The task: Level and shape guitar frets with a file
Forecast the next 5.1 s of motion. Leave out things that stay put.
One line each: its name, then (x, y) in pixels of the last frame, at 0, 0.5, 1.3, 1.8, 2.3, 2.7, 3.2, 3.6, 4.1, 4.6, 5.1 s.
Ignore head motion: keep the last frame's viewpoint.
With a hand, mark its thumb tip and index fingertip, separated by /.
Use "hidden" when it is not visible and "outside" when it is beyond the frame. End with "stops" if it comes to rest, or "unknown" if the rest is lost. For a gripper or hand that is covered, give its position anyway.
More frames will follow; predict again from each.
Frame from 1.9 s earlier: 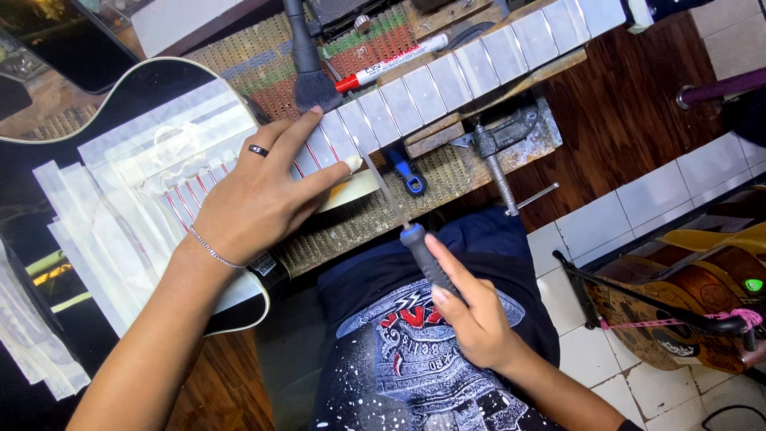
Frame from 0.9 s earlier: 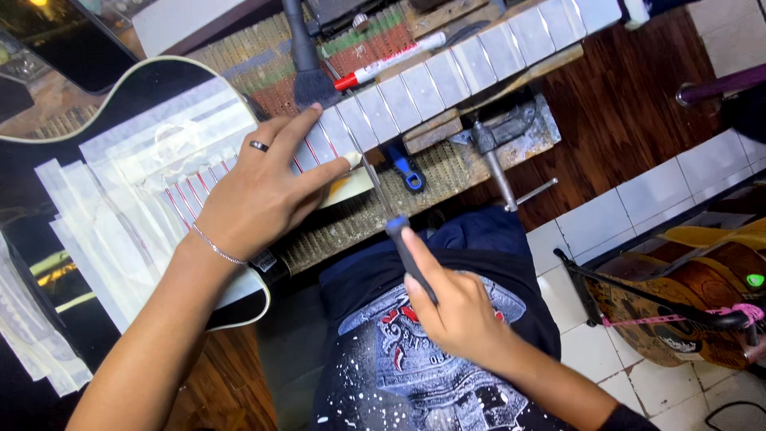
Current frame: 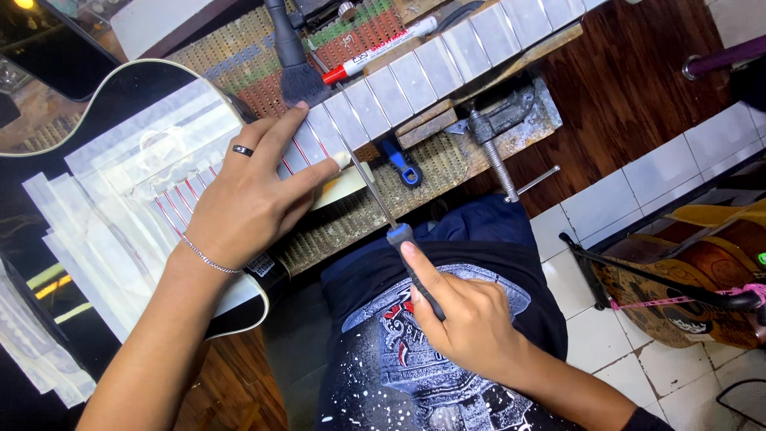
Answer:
metal file with blue and grey handle: (397, 231) (391, 219) (404, 240) (396, 231) (408, 211) (402, 237) (412, 238) (446, 220) (454, 227) (414, 241) (396, 234)
left hand: (319, 183)/(334, 168) (325, 188)/(334, 172) (321, 185)/(334, 168) (321, 182)/(332, 167) (317, 184)/(331, 167) (322, 185)/(333, 166) (322, 182)/(335, 167) (309, 175)/(318, 150) (317, 184)/(298, 126) (319, 186)/(295, 135) (314, 187)/(282, 146)
right hand: (419, 292)/(411, 253) (418, 285)/(413, 241) (426, 300)/(423, 259) (418, 290)/(412, 246) (432, 273)/(424, 223) (423, 297)/(419, 249) (439, 298)/(431, 248) (472, 282)/(465, 229) (470, 275)/(477, 242) (443, 291)/(441, 246) (429, 290)/(422, 242)

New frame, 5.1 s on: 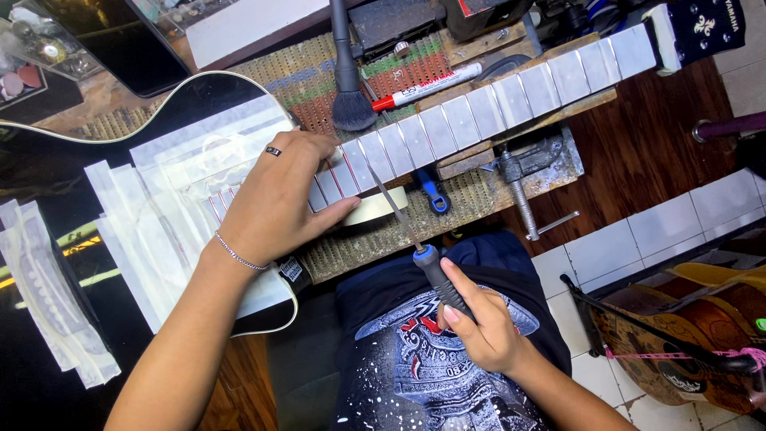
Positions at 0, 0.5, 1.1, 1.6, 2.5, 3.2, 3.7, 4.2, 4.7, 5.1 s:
metal file with blue and grey handle: (423, 253) (457, 248) (487, 229) (476, 213) (471, 217) (477, 220) (463, 221) (453, 214) (464, 228) (465, 206)
left hand: (358, 199)/(335, 158) (355, 204)/(327, 156) (355, 201)/(333, 157) (396, 183)/(396, 132) (396, 183)/(398, 136) (394, 186)/(400, 134) (392, 182)/(409, 147) (388, 179)/(409, 148) (388, 183)/(409, 145) (384, 185)/(407, 144)
right hand: (449, 311)/(446, 264) (472, 312)/(476, 262) (510, 290)/(507, 240) (507, 273)/(498, 224) (500, 273)/(491, 228) (509, 279)/(498, 227) (480, 286)/(478, 233) (464, 277)/(465, 225) (477, 288)/(476, 237) (498, 263)/(486, 213)

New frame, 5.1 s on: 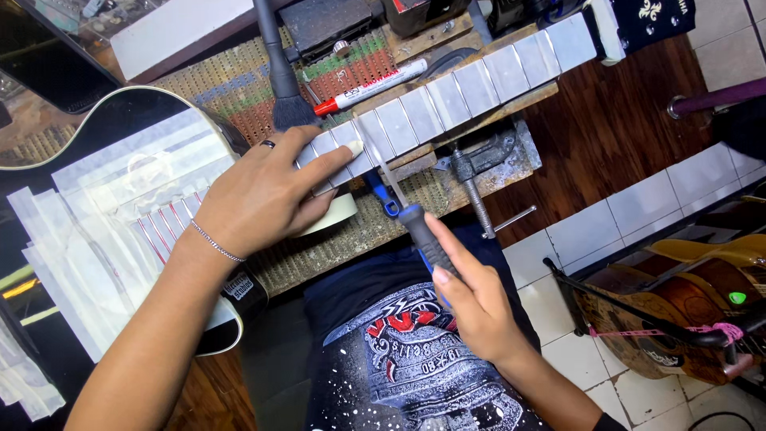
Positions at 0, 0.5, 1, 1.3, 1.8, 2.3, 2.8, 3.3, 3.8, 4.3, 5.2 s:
metal file with blue and grey handle: (409, 213) (399, 188) (401, 183) (404, 226) (404, 228) (405, 231) (393, 203) (401, 221) (410, 239) (424, 224) (419, 255)
right hand: (443, 270)/(431, 218) (430, 246)/(419, 193) (435, 239)/(421, 188) (422, 291)/(420, 235) (420, 289)/(416, 243) (417, 288)/(417, 238) (411, 273)/(410, 222) (417, 283)/(417, 233) (423, 291)/(421, 243) (440, 287)/(441, 234) (435, 305)/(433, 267)

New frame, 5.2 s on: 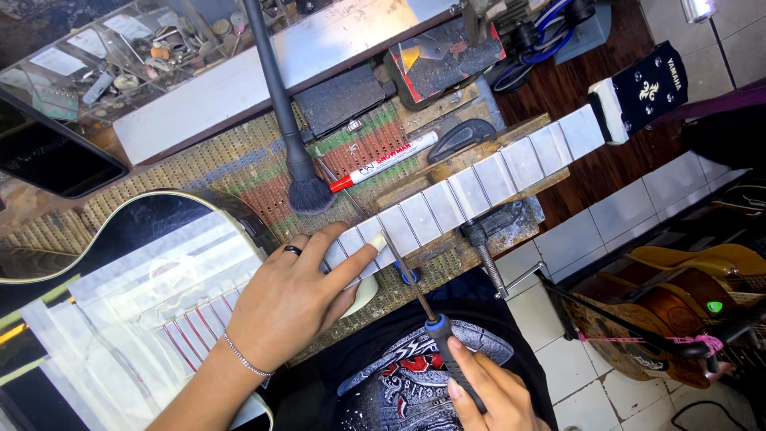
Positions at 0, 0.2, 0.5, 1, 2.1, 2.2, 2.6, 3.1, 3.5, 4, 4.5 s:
metal file with blue and grey handle: (436, 323) (431, 321) (431, 324) (428, 317) (440, 302) (440, 313) (445, 326) (420, 306) (450, 313) (431, 316) (423, 296)
right hand: (455, 376)/(451, 336) (447, 381)/(444, 335) (449, 378)/(446, 340) (450, 372)/(443, 328) (479, 358)/(462, 304) (478, 364)/(463, 315) (476, 378)/(459, 329) (448, 368)/(445, 316) (482, 369)/(469, 316) (460, 371)/(453, 321) (461, 351)/(442, 296)

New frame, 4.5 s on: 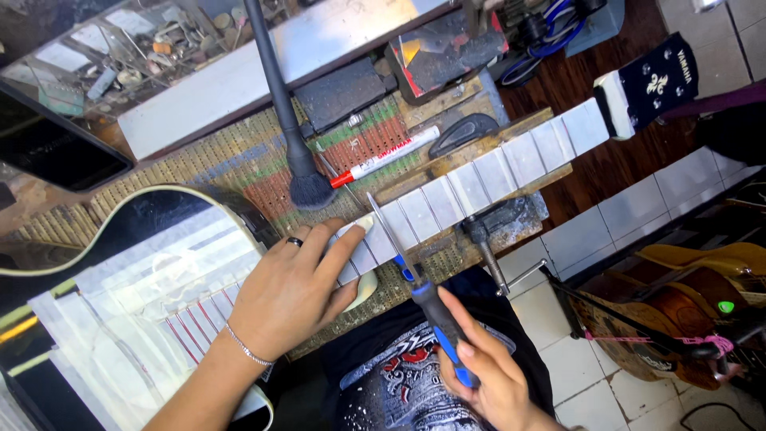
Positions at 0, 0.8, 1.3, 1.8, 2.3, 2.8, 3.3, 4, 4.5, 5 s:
metal file with blue and grey handle: (423, 291) (418, 303) (432, 323) (443, 326) (440, 322) (449, 312) (438, 319) stops
left hand: (357, 279)/(359, 232) (352, 278)/(365, 243) (351, 279)/(368, 247) (344, 274)/(377, 261) (352, 277)/(370, 258) (352, 279)/(370, 258) (358, 280)/(377, 262) stops
right hand: (460, 346)/(442, 291) (434, 374)/(432, 319) (447, 385)/(445, 336) (468, 377)/(455, 332) (468, 377)/(458, 322) (484, 368)/(464, 311) (464, 376)/(453, 326) (455, 382)/(450, 333) (458, 377)/(453, 326) (463, 370)/(452, 318)

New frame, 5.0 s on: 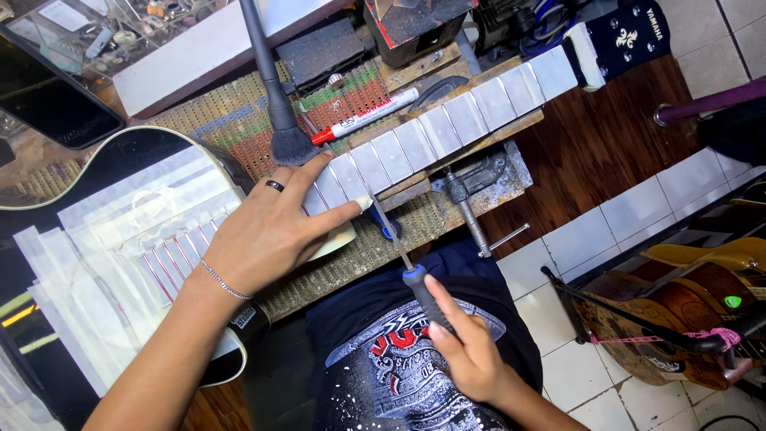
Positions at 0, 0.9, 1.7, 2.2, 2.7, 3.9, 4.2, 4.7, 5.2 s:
metal file with blue and grey handle: (413, 274) (420, 269) (411, 248) (417, 250) (416, 252) (415, 273) (413, 271) (422, 264) (406, 254)
right hand: (440, 320)/(431, 273) (454, 317)/(443, 268) (439, 302)/(432, 251) (453, 298)/(434, 252) (450, 292)/(430, 249) (428, 320)/(425, 279) (425, 322)/(422, 278) (450, 317)/(441, 270) (423, 309)/(420, 269)

